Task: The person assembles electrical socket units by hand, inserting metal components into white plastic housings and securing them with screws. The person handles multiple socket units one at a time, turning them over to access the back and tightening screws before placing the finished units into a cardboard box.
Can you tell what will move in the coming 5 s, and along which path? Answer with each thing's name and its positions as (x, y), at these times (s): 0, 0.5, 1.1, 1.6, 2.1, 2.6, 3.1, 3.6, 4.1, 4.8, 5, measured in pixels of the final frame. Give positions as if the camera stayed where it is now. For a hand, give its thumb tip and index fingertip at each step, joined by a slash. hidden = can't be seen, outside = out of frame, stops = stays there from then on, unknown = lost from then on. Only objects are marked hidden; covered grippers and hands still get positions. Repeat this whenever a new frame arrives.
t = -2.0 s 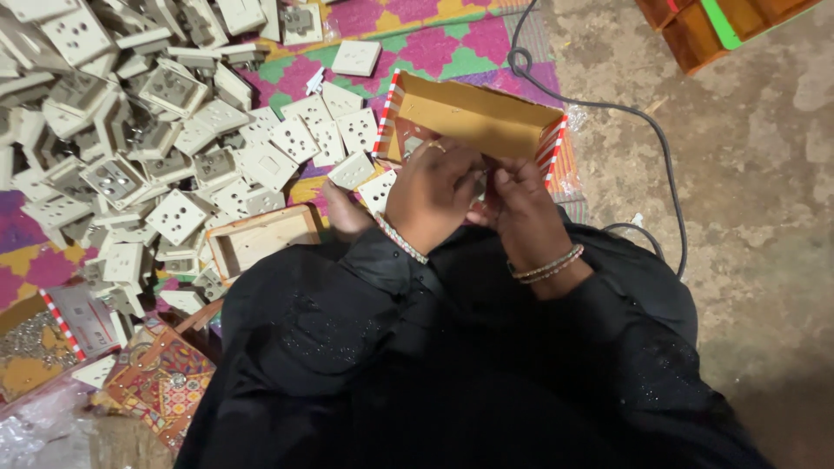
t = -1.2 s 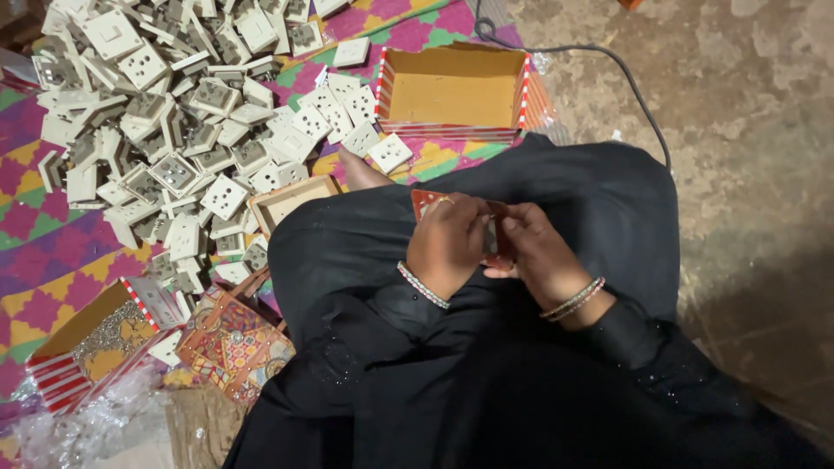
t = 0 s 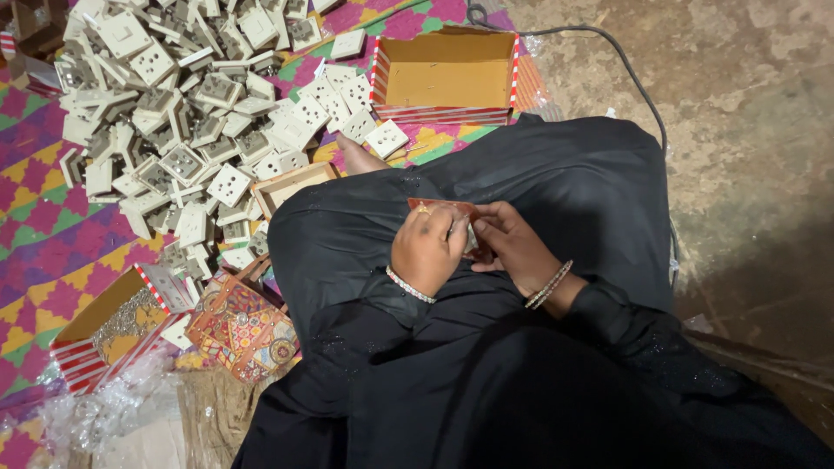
left hand: (463, 222)/(456, 218) (464, 219)/(460, 216) (463, 224)/(459, 217) (461, 219)/(459, 215) (462, 217)/(459, 215) (464, 219)/(461, 215) (461, 220)/(465, 214) (462, 219)/(459, 215) (462, 219)/(457, 215) (449, 228)/(461, 214) (448, 230)/(461, 216)

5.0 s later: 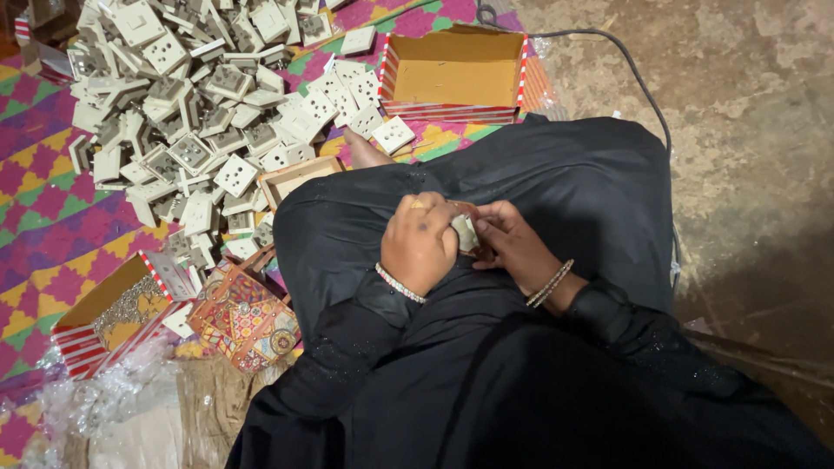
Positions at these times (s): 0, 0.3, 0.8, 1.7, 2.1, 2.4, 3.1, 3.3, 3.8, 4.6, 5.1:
left hand: (447, 230)/(461, 215) (447, 225)/(458, 209) (456, 221)/(458, 215) (457, 221)/(448, 219) (458, 226)/(454, 221) (456, 226)/(447, 220) (458, 219)/(451, 216) (459, 225)/(450, 217) (456, 220)/(449, 218) (433, 224)/(435, 219) (444, 236)/(445, 219)
right hand: (479, 222)/(473, 217) (476, 226)/(468, 218) (473, 230)/(468, 219) (473, 230)/(467, 220) (473, 229)/(466, 219) (473, 230)/(468, 219) (472, 231)/(467, 220) (474, 231)/(467, 220) (472, 232)/(466, 220) (474, 232)/(468, 221) (468, 246)/(461, 232)

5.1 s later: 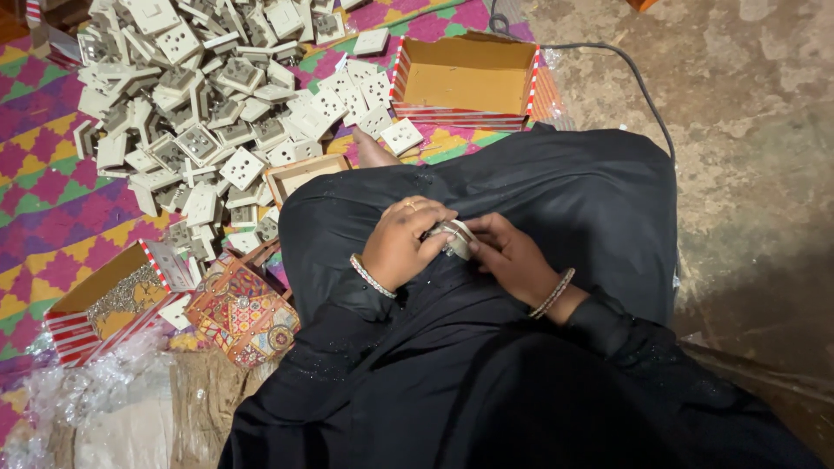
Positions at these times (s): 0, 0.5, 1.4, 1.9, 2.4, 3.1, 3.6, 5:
red switchboard plate with white socket and switch: (453, 236) (449, 244) (440, 254) (437, 265) (423, 270) (384, 199) (406, 157) (543, 67)
left hand: (448, 233)/(451, 217) (442, 247)/(436, 239) (435, 273)/(433, 261) (426, 292)/(435, 275) (422, 293)/(431, 275) (372, 240)/(377, 218) (390, 189)/(393, 176) (419, 134)/(421, 121)
right hand: (470, 245)/(464, 231) (462, 258)/(456, 239) (457, 260)/(446, 251) (455, 265)/(450, 258) (469, 236)/(467, 238) (515, 124)/(518, 126) (488, 114)/(489, 109) (610, 35)/(541, 31)

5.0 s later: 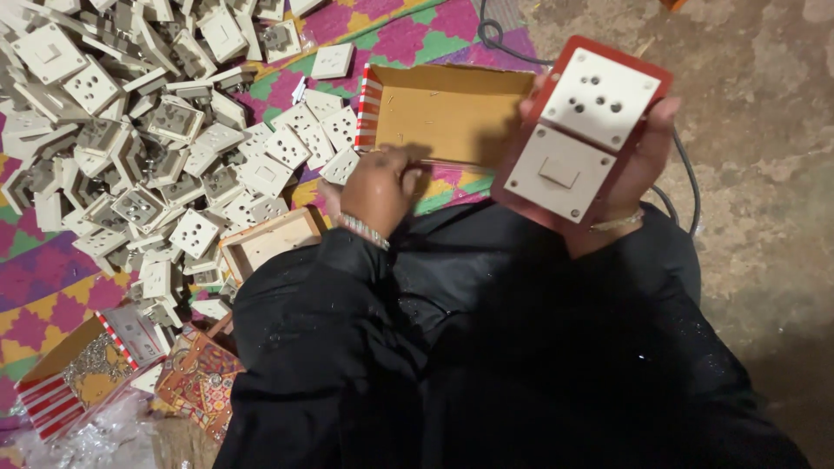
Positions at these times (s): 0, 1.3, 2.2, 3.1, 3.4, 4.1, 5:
red switchboard plate with white socket and switch: (581, 135) (574, 144) (571, 144) (575, 130) (569, 125) (541, 158) (535, 169)
left hand: (415, 175)/(416, 157) (440, 191)/(446, 180) (442, 200)/(444, 198) (423, 125)/(424, 119) (436, 122)/(434, 117) (452, 206)/(466, 199) (484, 221)/(476, 216)
right hand: (687, 111)/(580, 77) (666, 109)/(573, 78) (663, 110)/(572, 75) (666, 93)/(572, 60) (653, 88)/(565, 56) (615, 110)/(527, 94) (598, 123)/(511, 113)

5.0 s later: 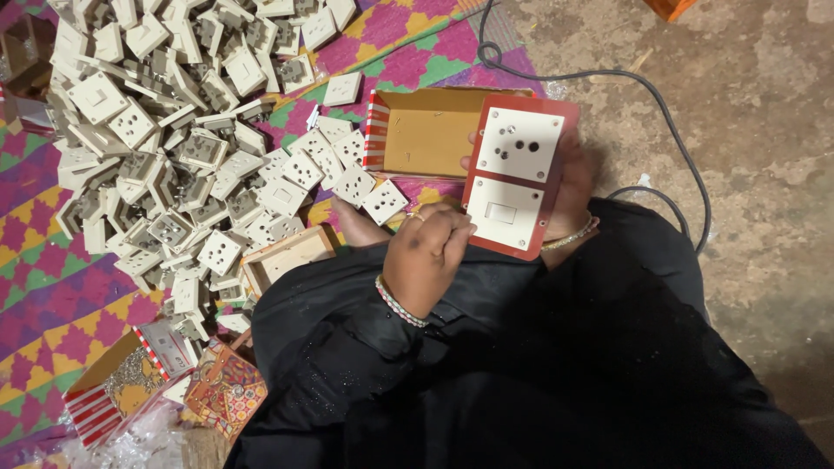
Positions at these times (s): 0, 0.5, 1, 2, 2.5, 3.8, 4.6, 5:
red switchboard plate with white socket and switch: (519, 176) (525, 177) (525, 176) (514, 173) (445, 185) (510, 153) (507, 152) (465, 186)
left hand: (471, 226)/(463, 221) (476, 246)/(476, 223) (481, 246)/(474, 218) (452, 227)/(460, 227) (411, 216)/(418, 220) (438, 198)/(432, 197) (437, 215)/(439, 205) (408, 185)/(405, 188)
right hand: (578, 130)/(495, 124) (591, 131)/(503, 119) (593, 122)/(509, 113) (578, 123)/(504, 120) (439, 257)/(427, 217) (559, 132)/(549, 122) (544, 135)/(537, 127) (495, 162)/(485, 153)

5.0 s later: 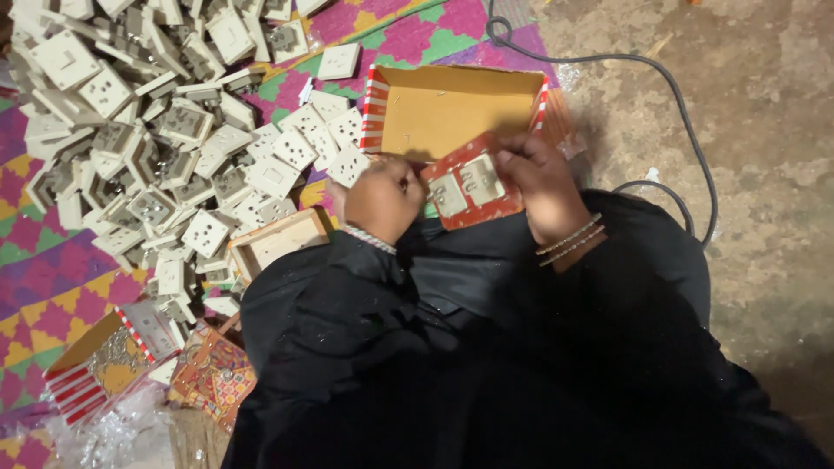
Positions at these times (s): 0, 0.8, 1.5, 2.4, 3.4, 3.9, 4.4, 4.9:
red switchboard plate with white socket and switch: (472, 182) (444, 228) (448, 230) stops
left hand: (409, 178)/(406, 181) (429, 209)/(426, 207) (433, 206)/(428, 207) (427, 224)/(437, 210) (420, 217)/(431, 211) (415, 213)/(422, 205) (432, 204)/(423, 206) (435, 210)/(428, 211)
right hand: (506, 157)/(495, 146) (459, 198)/(451, 195) (459, 200)/(451, 198) (457, 202)/(449, 199) (454, 204)/(447, 203) stops

